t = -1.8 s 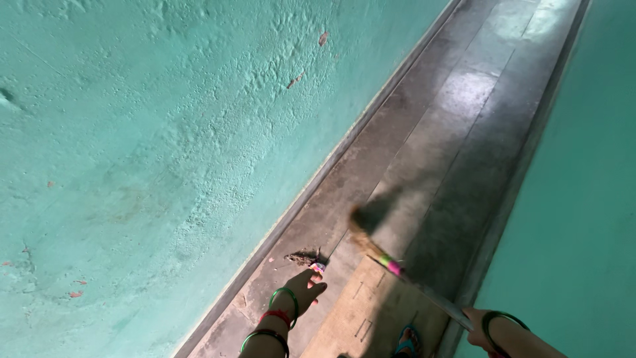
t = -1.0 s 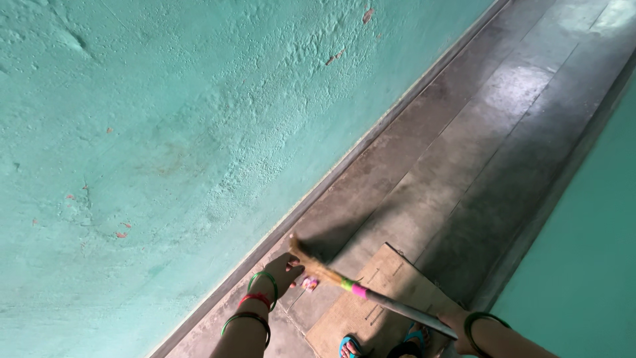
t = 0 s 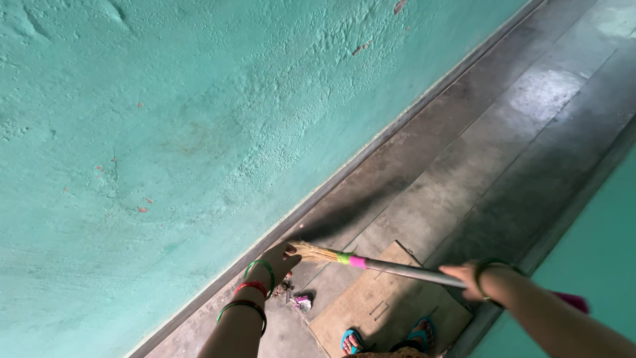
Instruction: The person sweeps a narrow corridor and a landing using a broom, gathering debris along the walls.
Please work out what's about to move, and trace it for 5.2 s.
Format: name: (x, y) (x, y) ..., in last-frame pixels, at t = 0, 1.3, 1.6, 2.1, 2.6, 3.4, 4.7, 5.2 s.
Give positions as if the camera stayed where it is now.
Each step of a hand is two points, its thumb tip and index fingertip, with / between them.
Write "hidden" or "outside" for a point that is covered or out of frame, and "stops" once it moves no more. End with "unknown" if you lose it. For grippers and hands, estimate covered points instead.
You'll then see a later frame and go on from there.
grass broom with pink-tipped metal handle: (383, 266) (471, 264) (410, 295) (359, 314) (359, 280) (338, 259) (371, 198) (376, 172)
crumpled purple and white wrapper: (302, 301) (302, 301) (302, 301) (293, 316) (288, 325) stops
left hand: (300, 257)/(294, 250) (323, 261)/(317, 255) (309, 261)/(302, 255) (283, 273)/(277, 268) (280, 267)/(274, 261) (256, 267)/(250, 263) (318, 240)/(307, 244) (324, 227)/(313, 233)
right hand: (471, 298)/(444, 272) (550, 308)/(529, 278) (498, 334)/(470, 305) (436, 340)/(410, 316) (448, 303)/(419, 280) (399, 270)/(392, 256) (407, 170)/(392, 168) (408, 139)/(390, 141)

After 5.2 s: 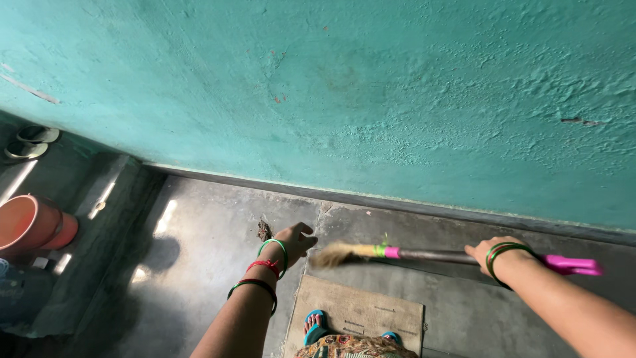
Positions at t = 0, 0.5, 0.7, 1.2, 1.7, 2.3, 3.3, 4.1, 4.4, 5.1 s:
grass broom with pink-tipped metal handle: (419, 255) (362, 234) (341, 249) (310, 247) (302, 231) (332, 228) (264, 248) (255, 241) (209, 297) (217, 244)
crumpled purple and white wrapper: (261, 261) (261, 261) (261, 261) (261, 261) (261, 261) (258, 244) (221, 211) stops
left hand: (315, 240)/(309, 232) (267, 243)/(262, 237) (244, 246)/(241, 241) (210, 256)/(209, 251) (227, 244)/(224, 241) (229, 261)/(226, 258) (203, 255)/(199, 253) (166, 260)/(164, 258) (154, 262)/(153, 259) (131, 274)/(130, 272)
right hand: (483, 268)/(467, 249) (401, 252)/(406, 246) (384, 274)/(377, 258) (344, 278)/(345, 255) (358, 250)/(345, 229) (386, 225)/(371, 214) (321, 256)/(313, 238) (300, 258)/(301, 240) (253, 285)/(253, 278) (253, 260)/(257, 246)

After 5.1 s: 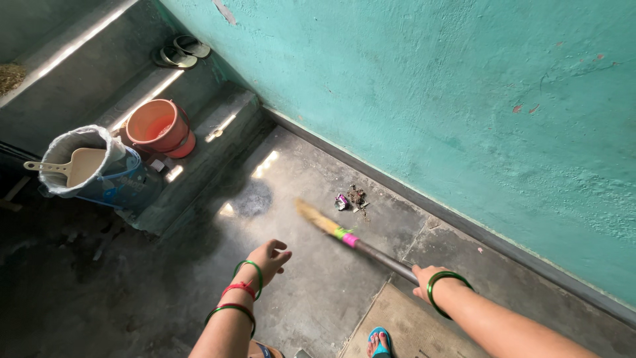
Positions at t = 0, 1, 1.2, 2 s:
grass broom with pink-tipped metal handle: (372, 253) (368, 255) (378, 265) (403, 220)
left hand: (289, 254)/(282, 249) (281, 265)/(273, 259) (296, 266)/(289, 260) (390, 245)/(381, 217)
right hand: (415, 292)/(418, 274) (404, 292)/(411, 278) (433, 304)/(435, 286) (470, 256)/(479, 244)

